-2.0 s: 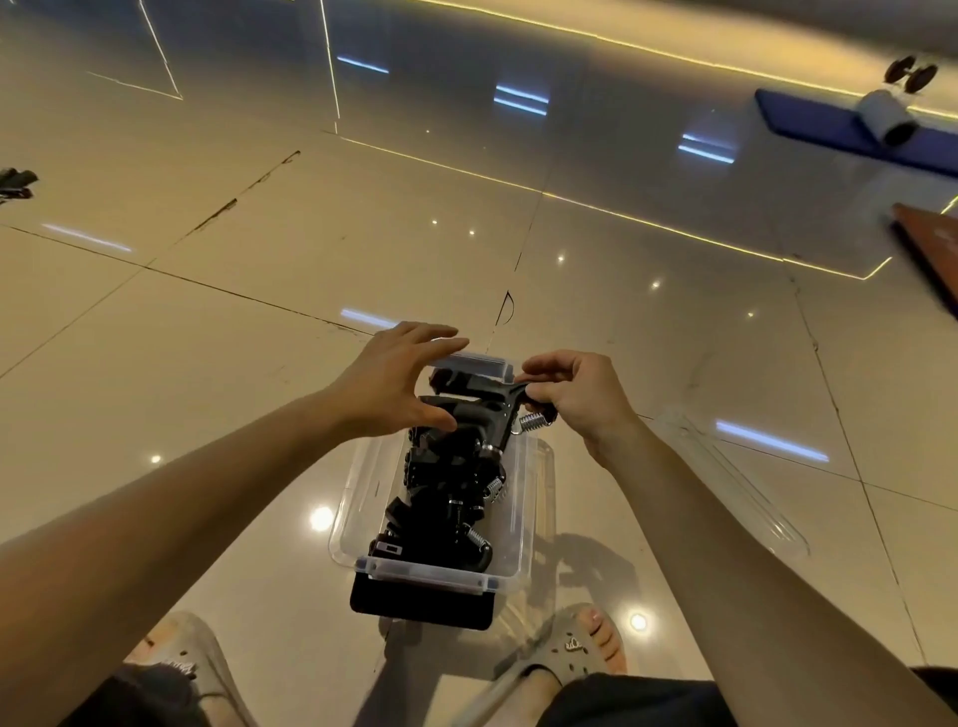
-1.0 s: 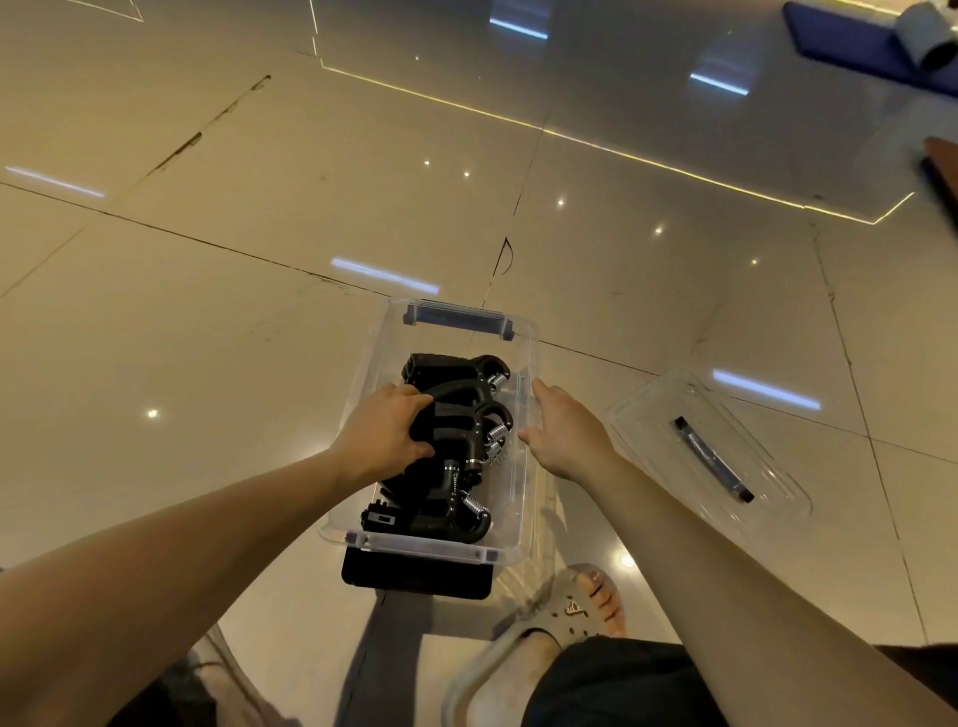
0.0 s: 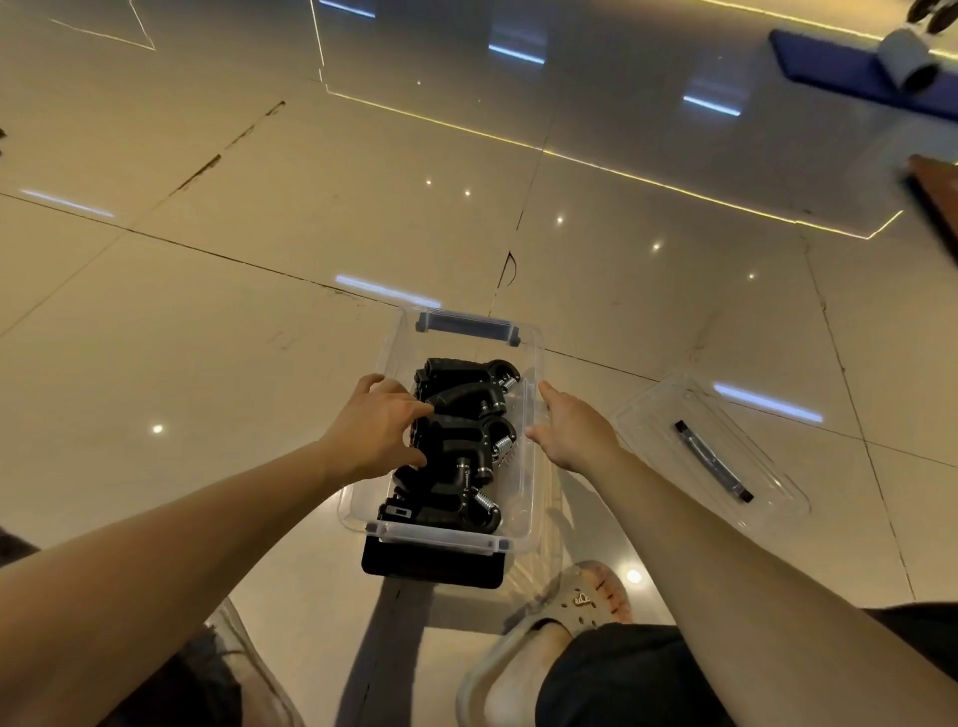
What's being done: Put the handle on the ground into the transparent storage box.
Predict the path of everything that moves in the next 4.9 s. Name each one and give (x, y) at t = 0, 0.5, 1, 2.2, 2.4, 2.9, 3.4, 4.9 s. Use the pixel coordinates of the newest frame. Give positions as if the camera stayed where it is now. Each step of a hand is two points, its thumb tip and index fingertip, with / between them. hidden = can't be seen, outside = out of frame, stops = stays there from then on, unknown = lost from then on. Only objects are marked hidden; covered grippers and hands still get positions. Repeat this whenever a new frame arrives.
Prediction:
left hand: (432, 458)/(436, 408) (243, 394)/(229, 334) outside outside outside outside outside outside
right hand: (527, 426)/(540, 379) (317, 334)/(343, 302) outside outside outside outside outside outside

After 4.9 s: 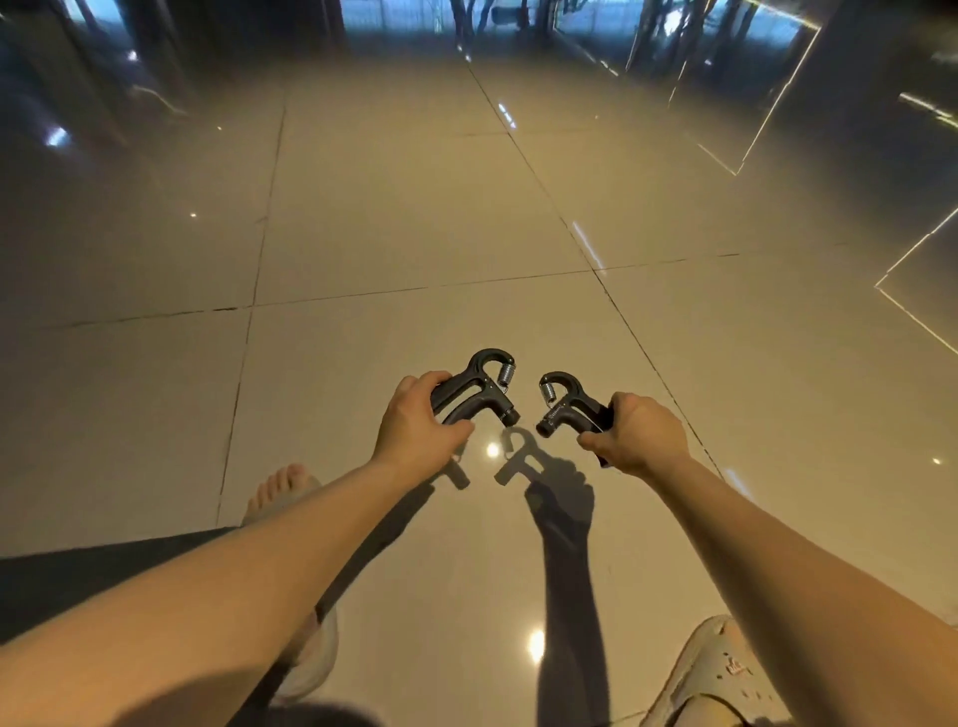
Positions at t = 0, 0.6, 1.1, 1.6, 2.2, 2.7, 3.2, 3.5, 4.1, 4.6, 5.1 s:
black hand grip strengthener: (472, 391) outside hidden hidden hidden hidden hidden hidden hidden hidden hidden
black hand grip strengthener: (576, 408) (645, 513) hidden hidden hidden hidden hidden hidden hidden hidden hidden
left hand: (469, 421)/(451, 376) outside/(253, 602) unknown
right hand: (583, 434)/(609, 422) (720, 723)/(807, 676) unknown

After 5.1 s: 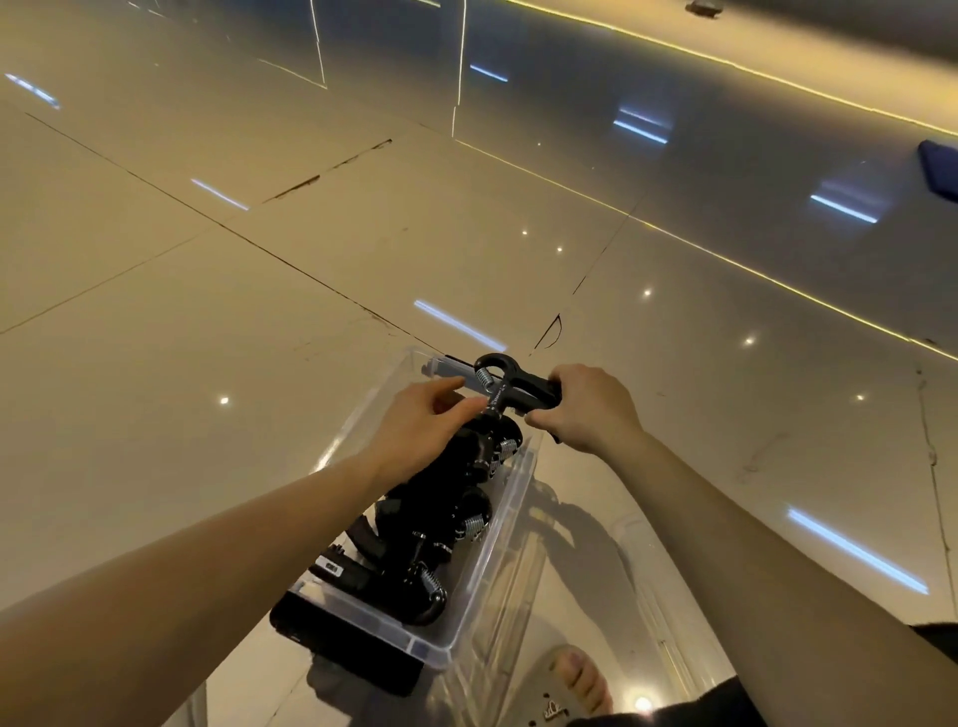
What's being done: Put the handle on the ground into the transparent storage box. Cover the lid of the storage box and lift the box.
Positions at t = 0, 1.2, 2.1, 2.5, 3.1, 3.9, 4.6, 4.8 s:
clear box lid with black handle: (689, 600) (689, 600) (689, 600) (689, 600) (689, 600) (689, 600) (689, 600) (755, 651)
black hand grip strengthener: (518, 388) (470, 412) (451, 450) (448, 479) (441, 489) hidden hidden hidden
left hand: (485, 398)/(466, 378) (454, 425)/(461, 398) (421, 472)/(424, 411) (418, 500)/(425, 441) (409, 499)/(423, 445) (515, 540)/(499, 520) (524, 530)/(522, 487) (539, 535)/(536, 496)
right hand: (528, 414)/(546, 398) (484, 361)/(501, 383) (512, 437)/(507, 425) (518, 484)/(539, 434) (515, 489)/(541, 431) (604, 557)/(624, 525) (660, 619)/(670, 607) (656, 621)/(656, 613)

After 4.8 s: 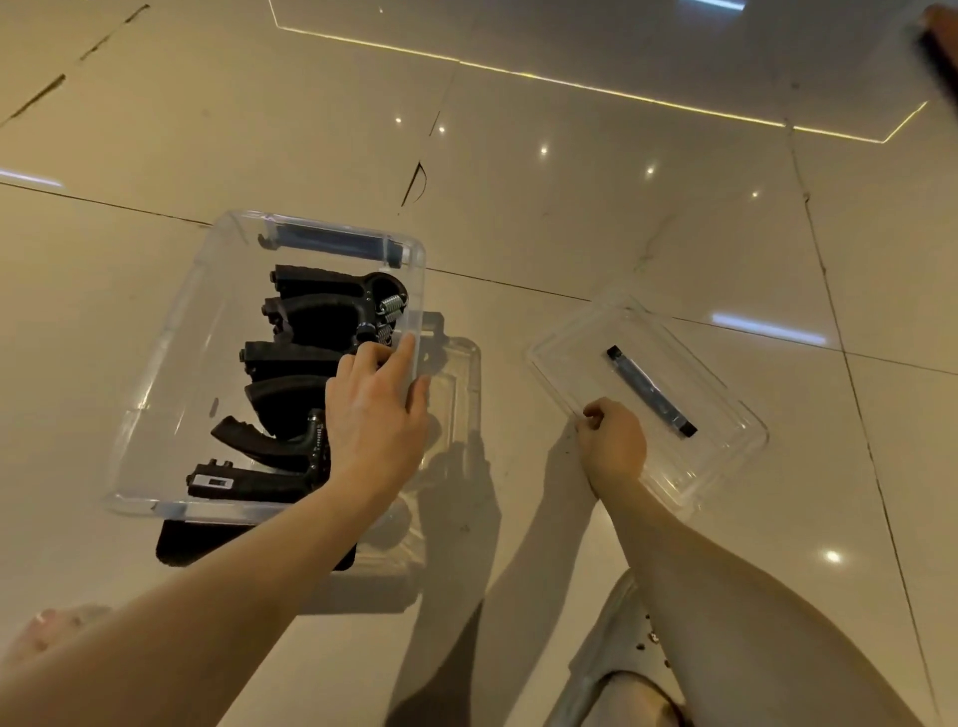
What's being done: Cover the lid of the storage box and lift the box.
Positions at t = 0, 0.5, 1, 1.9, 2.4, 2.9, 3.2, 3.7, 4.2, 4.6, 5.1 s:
clear plastic storage box: (277, 375) (277, 375) (277, 375) (277, 375) (277, 375) (277, 375) (277, 375) (311, 390) (309, 394) (304, 397) (244, 433)
clear box lid with black handle: (650, 394) (585, 440) hidden (42, 105) (269, 349) (278, 344) (279, 351) (289, 347) (299, 356) (299, 361) (217, 411)
left hand: (421, 372)/(410, 336) (400, 372)/(385, 332) (334, 283)/(323, 248) (9, 291)/(16, 284) (89, 416)/(74, 396) (124, 394)/(105, 391) (140, 405)/(121, 410) (169, 481)/(81, 554) (202, 518)/(204, 581) (209, 537)/(192, 570) (124, 614)/(91, 641)
right hand: (583, 423)/(582, 416) (554, 401)/(545, 402) (423, 202)/(419, 218) outside (368, 170)/(395, 159) (382, 233)/(392, 238) (376, 243)/(379, 245) (368, 257)/(396, 260) (357, 277)/(381, 276) (362, 267)/(366, 271) (299, 282)/(281, 268)

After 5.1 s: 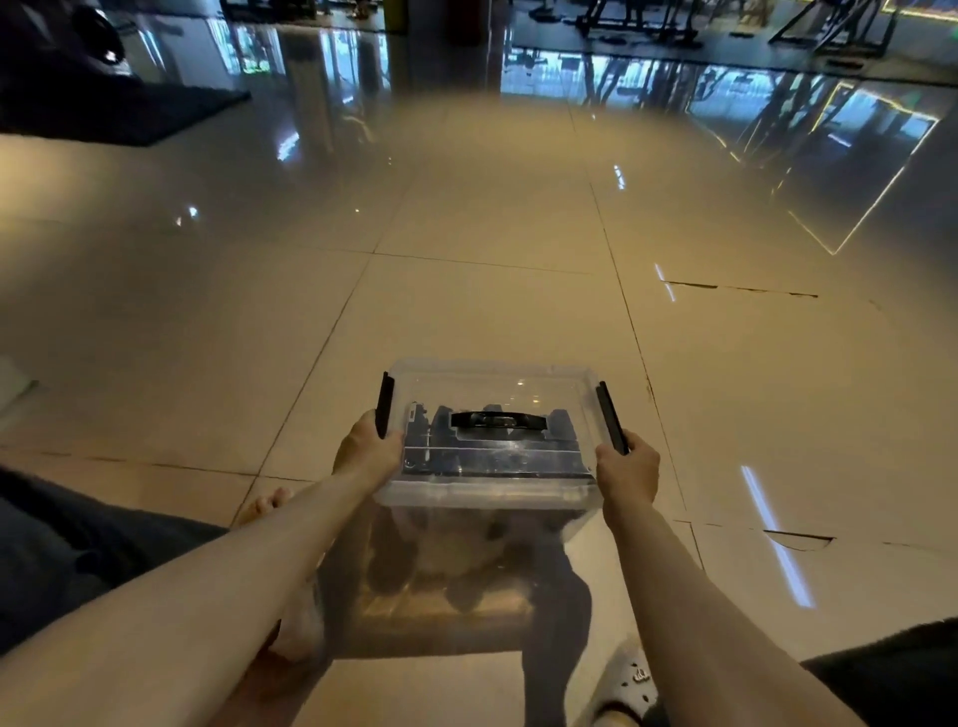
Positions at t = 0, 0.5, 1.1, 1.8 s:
clear plastic storage box: (494, 447) (238, 407) outside outside
clear box lid with black handle: (495, 427) (194, 359) outside outside
left hand: (402, 424)/(393, 417) (47, 413)/(51, 423) outside outside
right hand: (600, 447)/(607, 434) (331, 321)/(336, 299) (38, 367)/(30, 352) outside

